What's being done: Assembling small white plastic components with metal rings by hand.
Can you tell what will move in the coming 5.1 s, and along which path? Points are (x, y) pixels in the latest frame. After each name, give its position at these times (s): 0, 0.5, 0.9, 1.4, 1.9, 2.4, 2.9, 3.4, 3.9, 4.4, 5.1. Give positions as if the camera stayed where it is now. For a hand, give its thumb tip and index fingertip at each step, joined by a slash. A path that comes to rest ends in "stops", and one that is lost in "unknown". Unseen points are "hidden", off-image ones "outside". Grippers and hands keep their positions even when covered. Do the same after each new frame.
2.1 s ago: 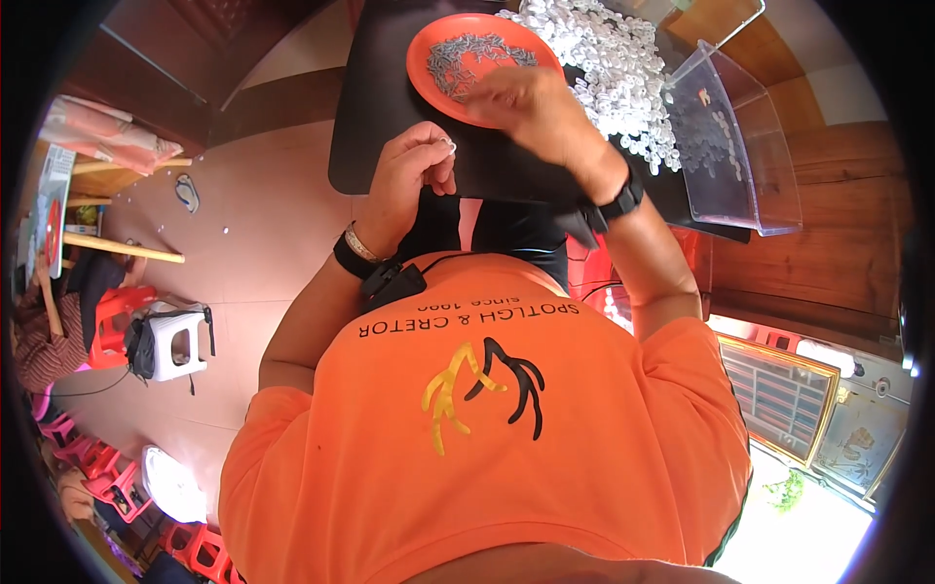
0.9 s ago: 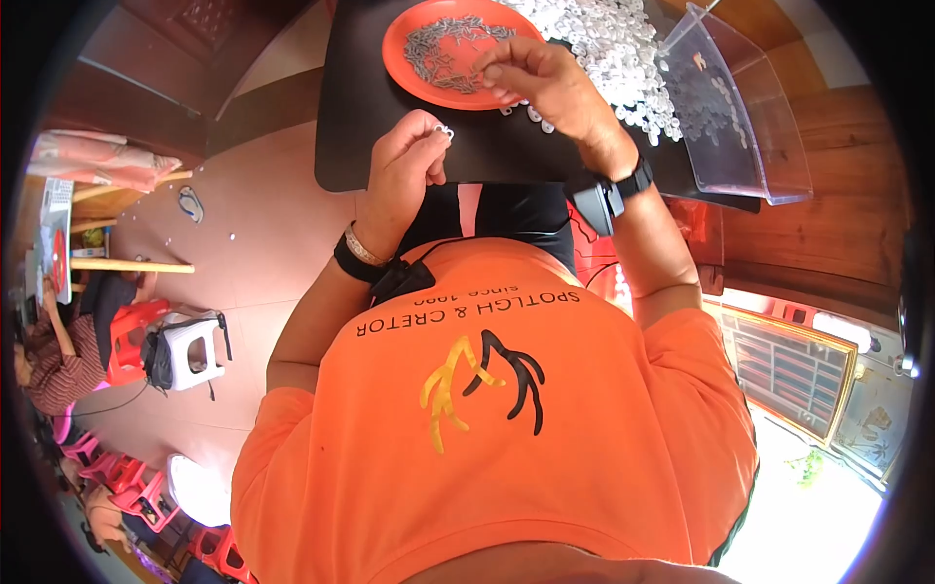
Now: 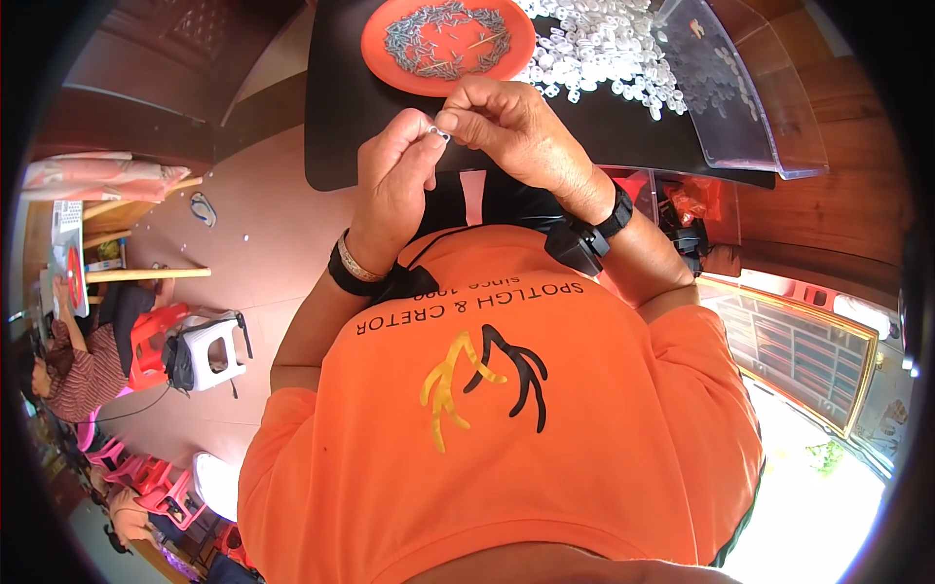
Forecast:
small white plastic insert: (440, 133) (420, 129) (422, 131) (424, 131) (455, 127) (435, 128) (422, 128) (427, 134) (431, 136) (429, 132) hidden
small metal spring: (444, 133) (427, 121) (426, 121) (428, 123) (460, 118) (437, 119) (429, 118) (434, 124) (434, 129) hidden hidden
white plastic two-hole housing: hidden hidden hidden (588, 88) (495, 84) (438, 111) (442, 107) (442, 110) (439, 118) (432, 124) (434, 133)
left hand: (439, 134)/(433, 156) (415, 130)/(416, 150) (415, 130)/(418, 150) (417, 132)/(420, 149) (447, 124)/(458, 138) (427, 127)/(442, 139) (414, 129)/(416, 146) (420, 135)/(423, 152) (425, 137)/(426, 157) (422, 134)/(429, 151) (422, 130)/(437, 141)
right hand: (441, 120)/(451, 131) (540, 66)/(541, 63) (597, 85)/(600, 85) (583, 90)/(592, 83) (507, 86)/(494, 73) (452, 125)/(433, 101) (457, 109)/(443, 95) (456, 116)/(446, 101) (455, 122)/(446, 108) (445, 142)/(434, 118) (435, 159)/(429, 124)

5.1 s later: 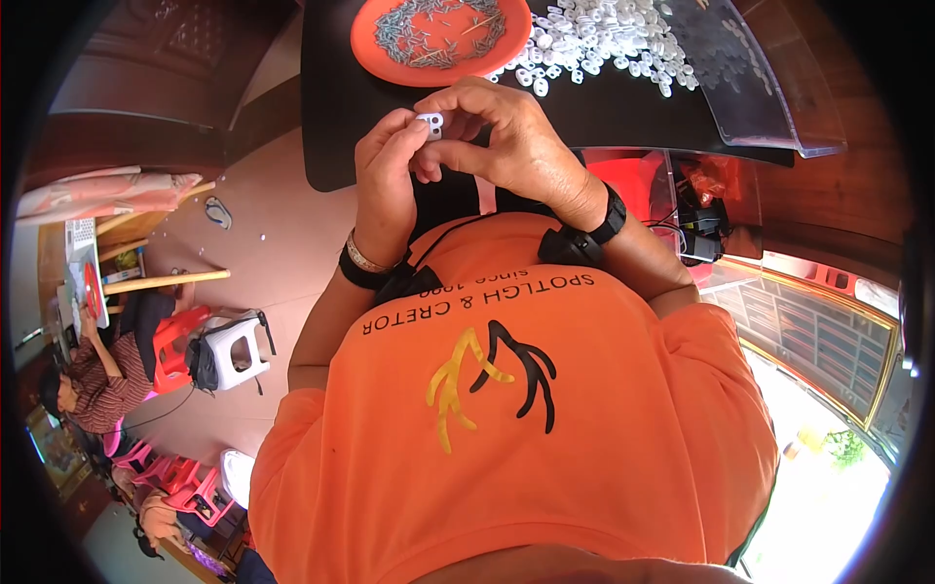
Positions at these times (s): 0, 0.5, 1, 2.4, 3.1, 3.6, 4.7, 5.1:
white plastic two-hole housing: (431, 124) (431, 127) (533, 79) hidden hidden hidden hidden hidden
small white plastic insert: hidden hidden hidden hidden (443, 128) (414, 116) (429, 118) (427, 121)
left hand: (418, 122)/(435, 132) (408, 119)/(432, 136) (408, 121)/(435, 141) (420, 127)/(441, 147) (440, 133)/(436, 137) (413, 121)/(414, 136) (425, 120)/(433, 141) (427, 125)/(427, 147)
right hand: (433, 151)/(425, 116) (430, 142)/(431, 120) (490, 83)/(490, 61) (571, 78)/(579, 69) (439, 113)/(432, 107) (449, 20)/(456, 12) (428, 90)/(440, 106) (423, 110)/(440, 117)

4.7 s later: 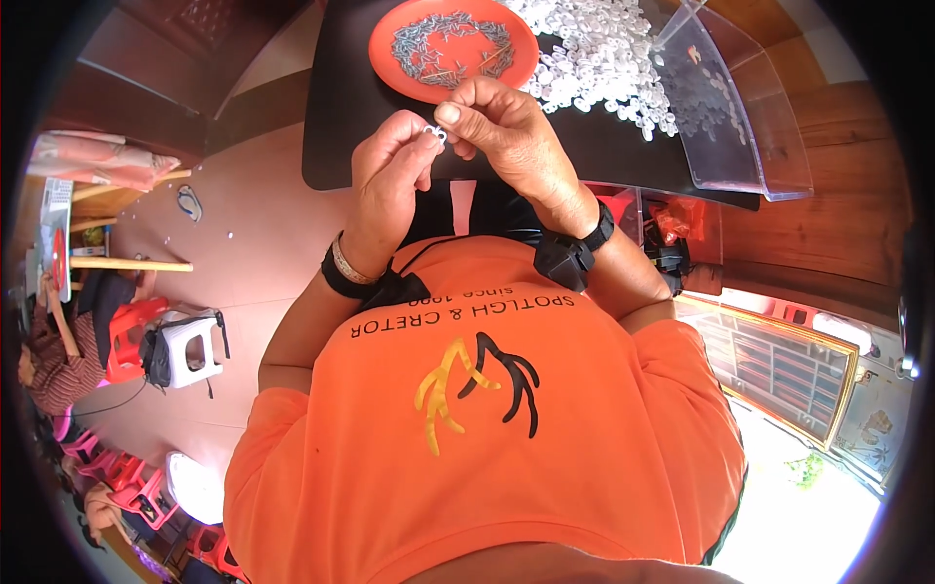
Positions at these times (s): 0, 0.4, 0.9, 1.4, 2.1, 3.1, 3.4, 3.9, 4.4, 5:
small white plastic insert: (435, 133) (432, 135) (437, 135) (435, 141) (415, 138) (449, 138) (447, 142) stops
small metal spring: (441, 124) (436, 134) (441, 129) (438, 140) (419, 129) (454, 130) (452, 134) (454, 139) (454, 140) hidden
white plastic two-hole housing: hidden hidden hidden hidden (533, 120) (467, 125) (461, 124) (460, 127) (460, 130) (457, 135)
left hand: (432, 134)/(435, 156) (433, 139)/(427, 160) (432, 136)/(433, 154) (436, 143)/(430, 165) (408, 135)/(412, 155) (443, 134)/(447, 154) (441, 138)/(442, 162) (443, 144)/(444, 164) stops
right hand: (442, 106)/(447, 123) (432, 124)/(445, 133) (446, 112)/(444, 131) (442, 131)/(446, 139) (540, 116)/(552, 116) (482, 120)/(469, 112) (475, 121)/(464, 114) (472, 128)/(464, 121) (472, 131)/(464, 123) (470, 134)/(459, 128)

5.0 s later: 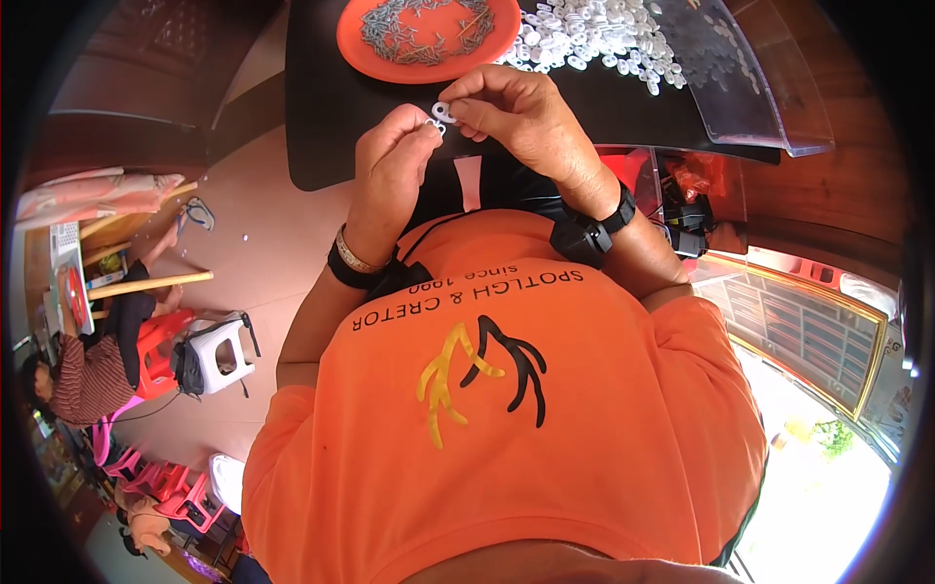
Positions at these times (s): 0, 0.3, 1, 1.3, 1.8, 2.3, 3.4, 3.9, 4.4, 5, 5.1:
white plastic two-hole housing: (443, 112) (435, 114) (438, 122) (434, 123) (431, 131) hidden hidden hidden hidden hidden hidden
small white plastic insert: hidden hidden hidden hidden hidden hidden hidden hidden (566, 62) (438, 121) (430, 120)
left hand: (432, 128)/(432, 148) (428, 121)/(433, 143) (421, 111)/(441, 129) (410, 114)/(433, 128) (409, 117)/(428, 141) (385, 114)/(405, 125) (393, 123)/(412, 137) (387, 125)/(406, 137) unknown
right hand: (456, 110)/(444, 105) (450, 121)/(441, 108) (435, 145)/(435, 112) (432, 139)/(433, 113) (428, 140)/(426, 125) unknown

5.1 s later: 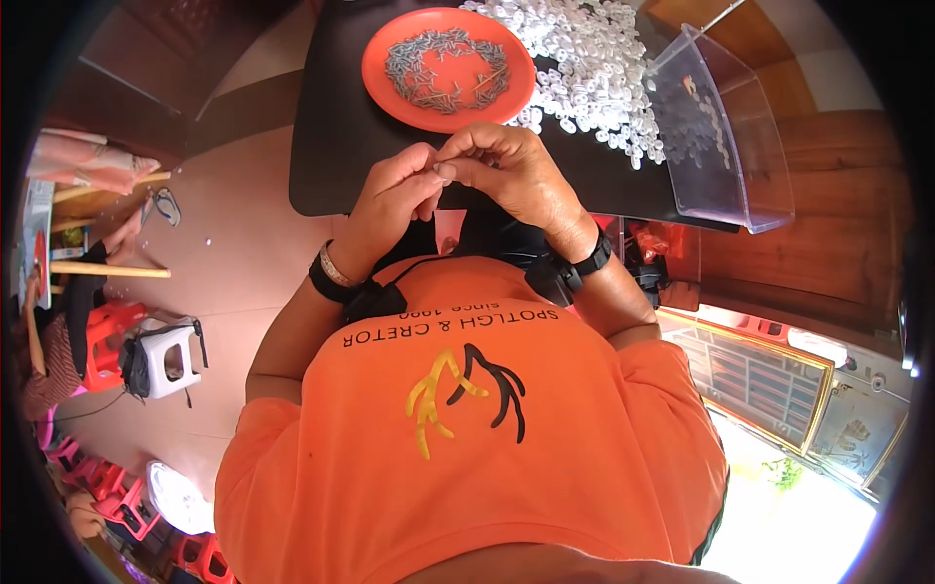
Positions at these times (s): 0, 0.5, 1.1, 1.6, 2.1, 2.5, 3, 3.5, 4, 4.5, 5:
small white plastic insert: (437, 168) (428, 148) (421, 141) (421, 141) (419, 138) (417, 136) (425, 139) (436, 148) (436, 148) (437, 152) (439, 155)
left hand: (438, 171)/(440, 183) (427, 154)/(432, 169) (417, 143)/(427, 157) (417, 142)/(426, 156) unknown
right hand: (448, 169)/(443, 167) (464, 80)/(467, 75) (459, 74)/(468, 68) (463, 63)/(459, 57) (450, 52)/(443, 49) (453, 58)/(455, 47) (450, 132)/(442, 131) (456, 131)/(453, 139) (452, 131)/(449, 144) (449, 135)/(450, 146) (448, 146)/(449, 154)

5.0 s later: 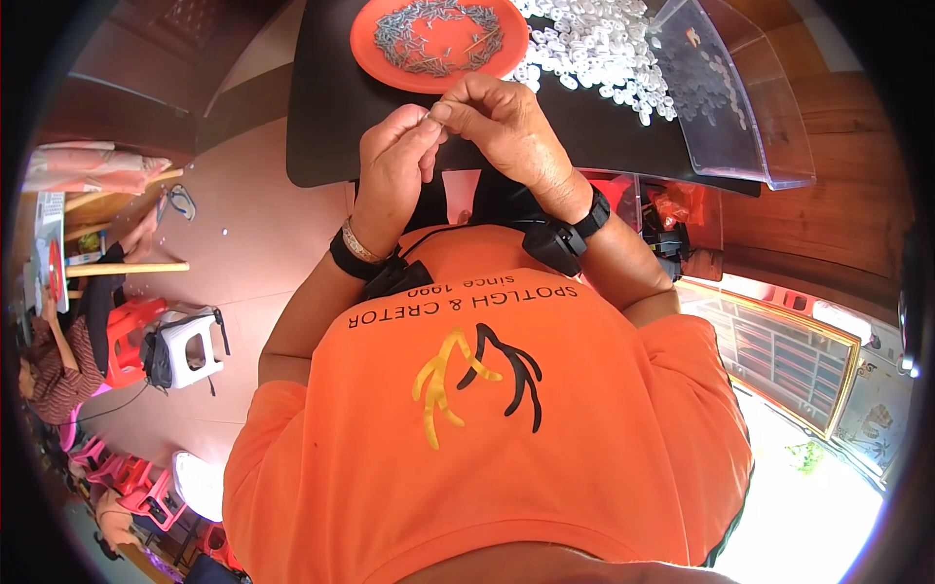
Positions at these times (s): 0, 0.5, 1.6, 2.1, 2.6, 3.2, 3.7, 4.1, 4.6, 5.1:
small white plastic insert: (432, 118) (429, 128) (458, 125) (423, 122) (420, 121) (420, 124) hidden hidden hidden hidden
small metal spring: (435, 114) (435, 119) (465, 117) (428, 113) (424, 113) hidden hidden hidden hidden hidden
white plastic two-hole housing: hidden hidden (458, 94) (442, 116) (429, 102) (423, 115) (426, 118) (424, 124) (420, 130) (420, 134)
left hand: (430, 118)/(443, 138) (422, 125)/(431, 151) (447, 122)/(462, 142) (412, 121)/(429, 141) (417, 122)/(425, 145) (418, 125)/(428, 147) (418, 121)/(430, 148) (408, 120)/(431, 135) (397, 121)/(422, 140) (401, 124)/(423, 144)
right hand: (440, 108)/(444, 117) (476, 106)/(474, 105) (475, 79)/(463, 74) (455, 113)/(453, 103) (444, 105)/(436, 95) (437, 125)/(433, 113) (437, 133)/(435, 119) (425, 143)/(422, 107) (416, 144)/(414, 120) (423, 146)/(422, 130)

